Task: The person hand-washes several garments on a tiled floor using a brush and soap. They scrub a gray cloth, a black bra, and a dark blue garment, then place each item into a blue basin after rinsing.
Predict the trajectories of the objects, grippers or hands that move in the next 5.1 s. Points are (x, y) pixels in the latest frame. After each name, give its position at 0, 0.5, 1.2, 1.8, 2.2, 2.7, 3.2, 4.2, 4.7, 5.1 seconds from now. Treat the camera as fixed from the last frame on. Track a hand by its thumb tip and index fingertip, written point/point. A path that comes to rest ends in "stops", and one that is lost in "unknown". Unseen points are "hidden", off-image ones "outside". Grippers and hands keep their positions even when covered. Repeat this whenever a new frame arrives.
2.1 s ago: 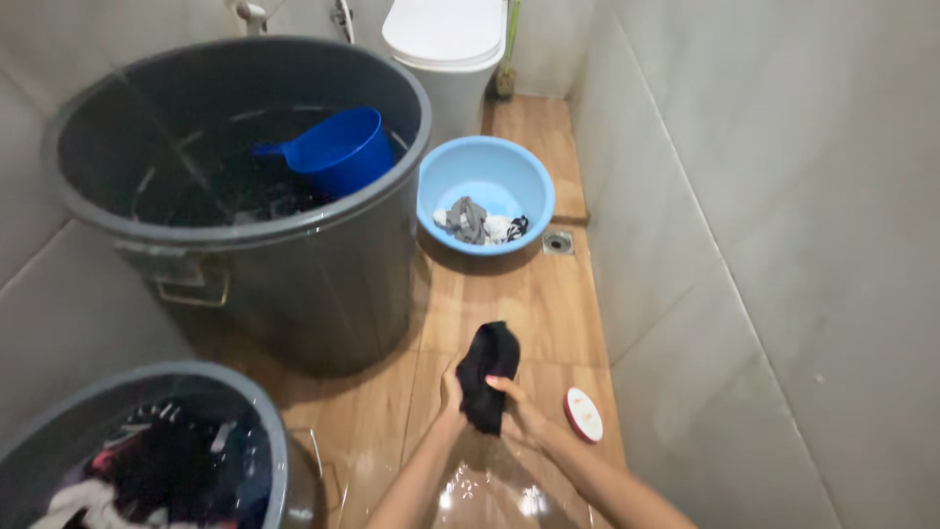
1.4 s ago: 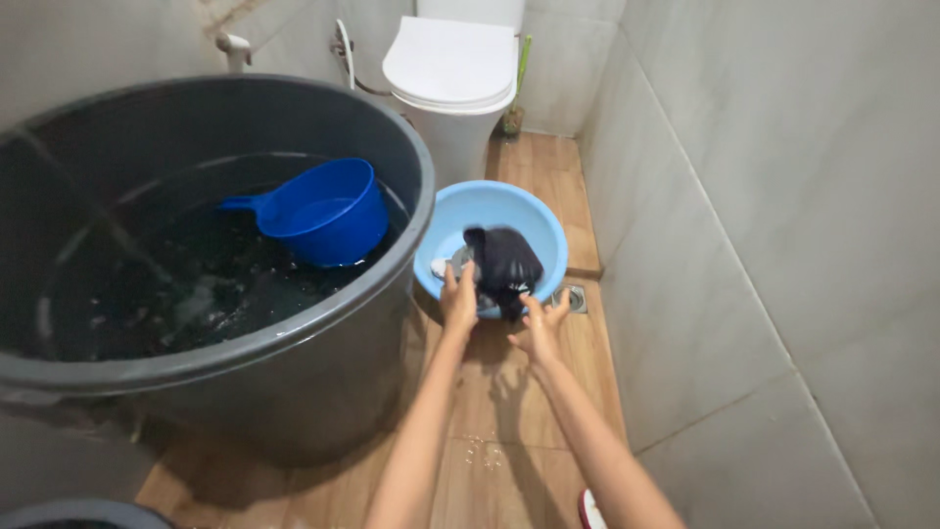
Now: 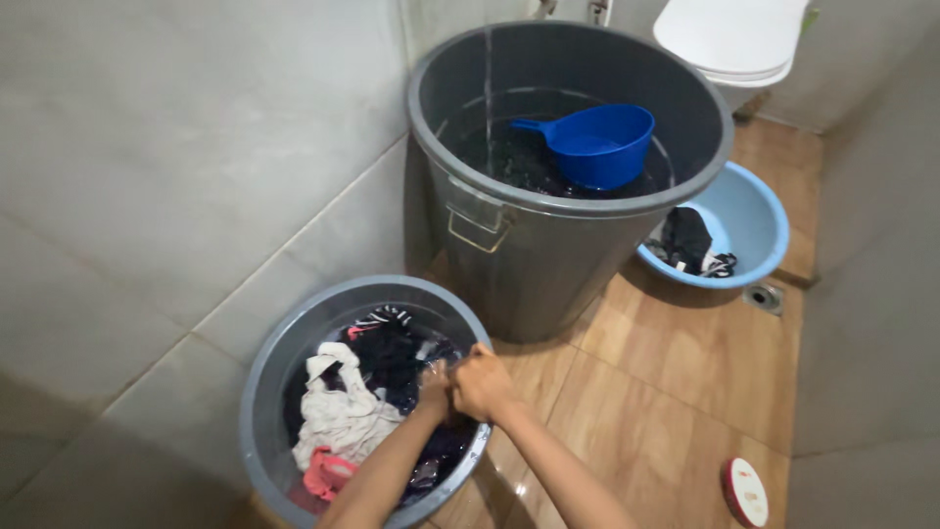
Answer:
dark blue boxer shorts: (448, 397) (415, 378) (442, 403) (452, 398) (454, 405) (445, 355) (648, 334) (614, 464) (615, 471) (621, 477)
left hand: (457, 413)/(445, 377) (412, 344)/(405, 323) (441, 364)/(430, 356) (450, 373)/(449, 356) (449, 404)/(450, 376) (455, 318)/(458, 314) (663, 264)/(642, 262) outside (602, 428)/(607, 420) (631, 444)/(629, 428)
right hand: (459, 390)/(464, 391) (463, 380)/(461, 383) (472, 379)/(471, 385) (469, 373)/(467, 380) (469, 373)/(461, 379) (463, 377)/(467, 324) (690, 325)/(700, 315) (677, 510)/(684, 506) (653, 509)/(668, 518) (639, 516)/(658, 522)

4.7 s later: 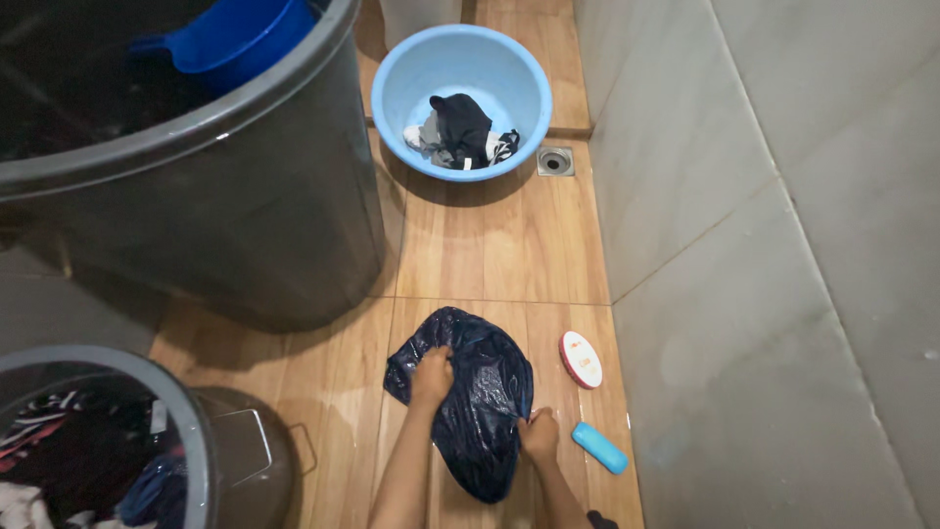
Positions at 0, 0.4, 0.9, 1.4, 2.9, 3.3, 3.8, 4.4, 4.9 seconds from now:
dark blue boxer shorts: (473, 397) (480, 400) (468, 412) (435, 380) (517, 394) (517, 359) (497, 413) (494, 408) (460, 327)
left hand: (446, 363)/(450, 352) (479, 362)/(472, 348) (426, 353)/(426, 356) (341, 369)/(332, 372) (353, 351)/(352, 339) (389, 341)/(371, 314) (353, 372)/(370, 365) (329, 370)/(336, 352) (316, 377)/(323, 369)
right hand: (518, 413)/(533, 413) (507, 427)/(527, 421) (528, 396)/(521, 400) (508, 390)/(527, 335) (668, 325)/(663, 355) (678, 312)/(684, 332) (647, 334)/(644, 335) (654, 340)/(643, 339) (600, 307)/(589, 295)

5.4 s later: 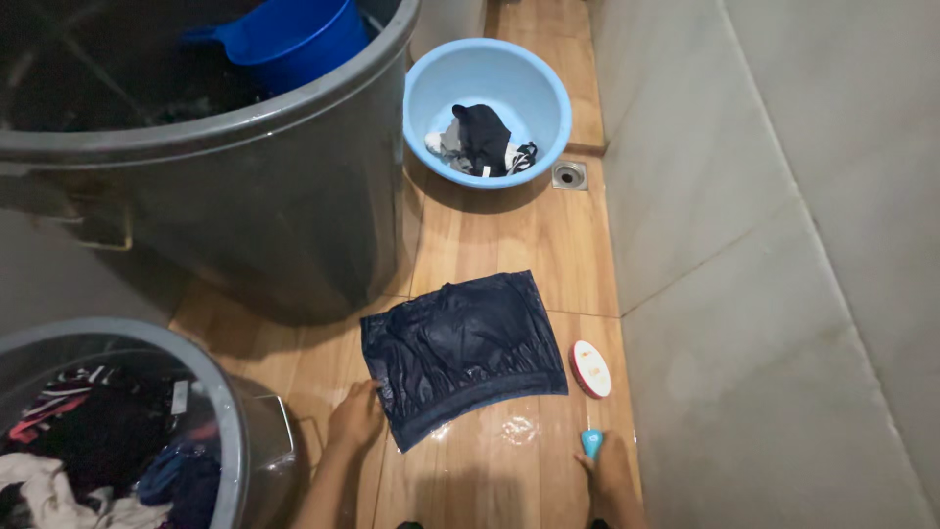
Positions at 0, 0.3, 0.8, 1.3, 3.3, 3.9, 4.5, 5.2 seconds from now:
dark blue boxer shorts: (464, 350) (456, 349) (459, 360) (465, 360) (462, 350) (453, 382) (442, 298) (453, 325)
light blue soap bar: (593, 445) (512, 401) (528, 324) (479, 302) (407, 380) (457, 299) (578, 266) (626, 411)
left hand: (378, 406)/(377, 387) (395, 423)/(396, 399) (401, 439)/(391, 435) (385, 408)/(372, 402) (401, 424)/(380, 414) (393, 418)/(380, 419) (389, 381)/(396, 372) (418, 428)/(426, 415)
right hand: (573, 451)/(601, 429) (495, 389)/(510, 393) (509, 326)/(528, 332) (467, 320)/(485, 318) (423, 388)/(424, 377) (457, 315)/(468, 307) (562, 271)/(562, 269) (604, 408)/(619, 389)

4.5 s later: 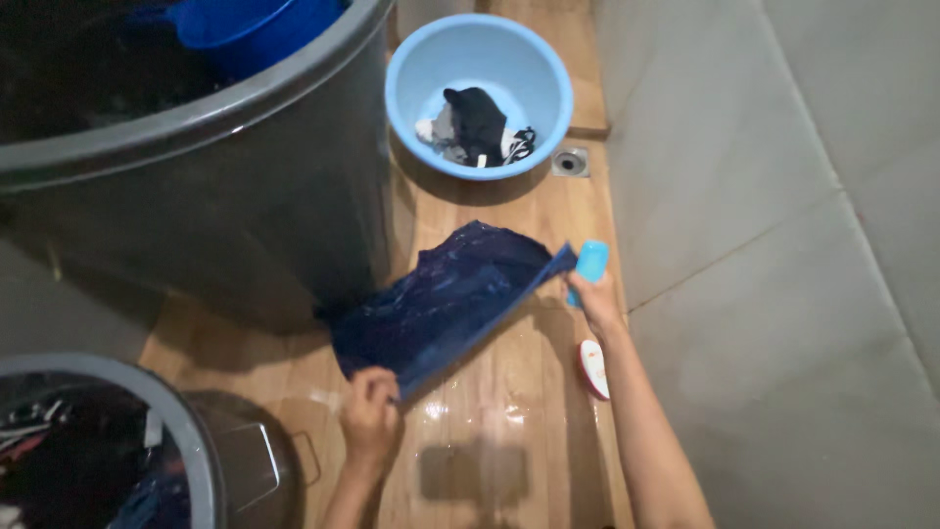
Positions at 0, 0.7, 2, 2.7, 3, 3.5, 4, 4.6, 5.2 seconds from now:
dark blue boxer shorts: (441, 306) (454, 331) (452, 346) (463, 362) (459, 375) (476, 372) (483, 371) (483, 356) (467, 373)
light blue soap bar: (587, 272) (639, 426) (643, 452) stops
white and pink scrub brush: (593, 369) (593, 369) (548, 307) (568, 350) (496, 350) (412, 426) (408, 375) (408, 360) (516, 290)
left hand: (384, 397)/(391, 388) (417, 441)/(426, 427) (415, 450)/(420, 442) (433, 479)/(427, 448) (406, 442)/(403, 426) (395, 445)/(387, 437) (397, 452)/(389, 451) (382, 447)/(375, 448) (379, 456)/(370, 457)
right hand: (569, 275)/(569, 272) (614, 418)/(630, 399) (513, 322)/(520, 287) (562, 371)/(566, 332) (495, 363)/(509, 347) (411, 442)/(386, 421) (416, 376)/(418, 373) (426, 343)/(430, 338) (508, 297)/(521, 285)

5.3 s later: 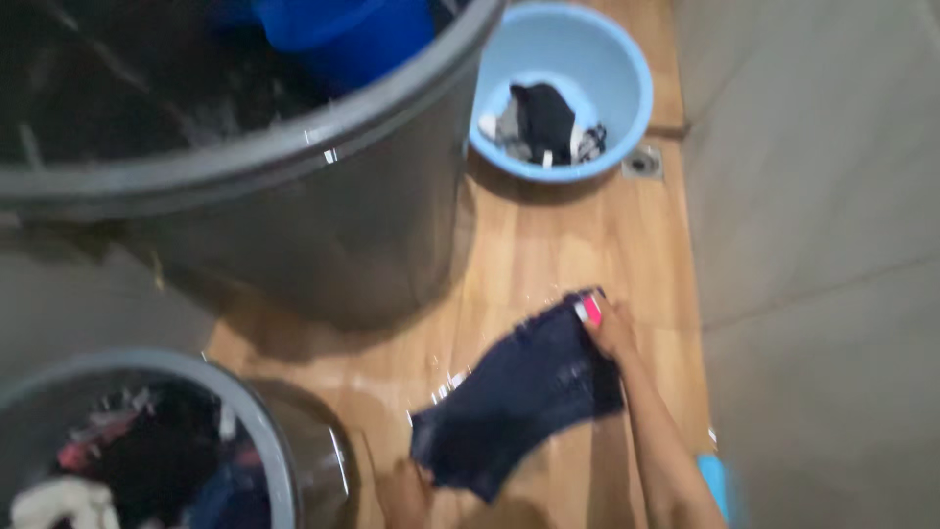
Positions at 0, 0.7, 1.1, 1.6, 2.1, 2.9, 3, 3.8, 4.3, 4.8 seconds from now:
dark blue boxer shorts: (517, 394) (521, 418) (554, 421) (569, 432) (539, 440) (535, 443) (536, 436) (539, 424) stops
white and pink scrub brush: (592, 312) (615, 396) (505, 430) (526, 422) (567, 383) (594, 373) (581, 387) (646, 398) (553, 429) (594, 450)
left hand: (432, 465)/(421, 459) (405, 442)/(402, 442) (481, 436)/(468, 436) (472, 464)/(461, 469) (468, 463)/(454, 467) (462, 456)/(453, 463) (465, 448)/(460, 454) (505, 467)/(494, 462) (516, 430)/(508, 429) (480, 402)/(481, 401)
right hand: (580, 312)/(594, 288) (605, 408)/(632, 378) (531, 426)/(531, 405) (548, 409)/(551, 397) (539, 413)/(545, 405) (593, 380)/(592, 355) (584, 403)/(573, 363) (630, 405)/(646, 381) (554, 442)/(552, 408) (580, 457)/(592, 435)

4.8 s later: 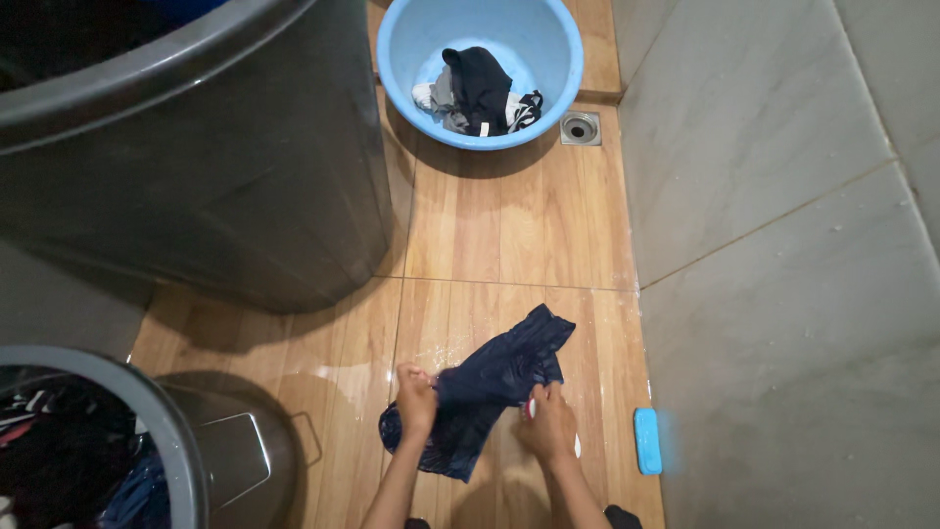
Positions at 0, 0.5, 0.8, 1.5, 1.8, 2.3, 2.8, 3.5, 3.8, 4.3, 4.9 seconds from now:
dark blue boxer shorts: (480, 388) (489, 375) (500, 378) (507, 371) (510, 363) (509, 374) (517, 353) (494, 371) (495, 315) (482, 341) (475, 333)
white and pink scrub brush: (535, 410) (483, 389) (513, 331) (540, 315) (546, 308) (501, 321) (458, 378) (522, 327) (569, 245) (579, 386) (529, 320)
left hand: (423, 372)/(424, 371) (450, 421)/(459, 397) (464, 443)/(462, 403) (490, 444)/(487, 387) (494, 448)/(489, 389) (487, 456)/(485, 396) (482, 454)/(479, 399) (437, 400)/(426, 388) (402, 359)/(402, 353) (400, 445)/(416, 422) (409, 439)/(419, 431)
right hand: (521, 418)/(533, 396) (482, 403)/(483, 362) (507, 345)/(529, 306) (519, 318)/(542, 305) (522, 317)/(539, 307) (527, 308)/(536, 288) (469, 390)/(461, 366) (516, 320)/(519, 313) (577, 241)/(561, 230) (572, 371)/(582, 350) (521, 337)/(519, 319)

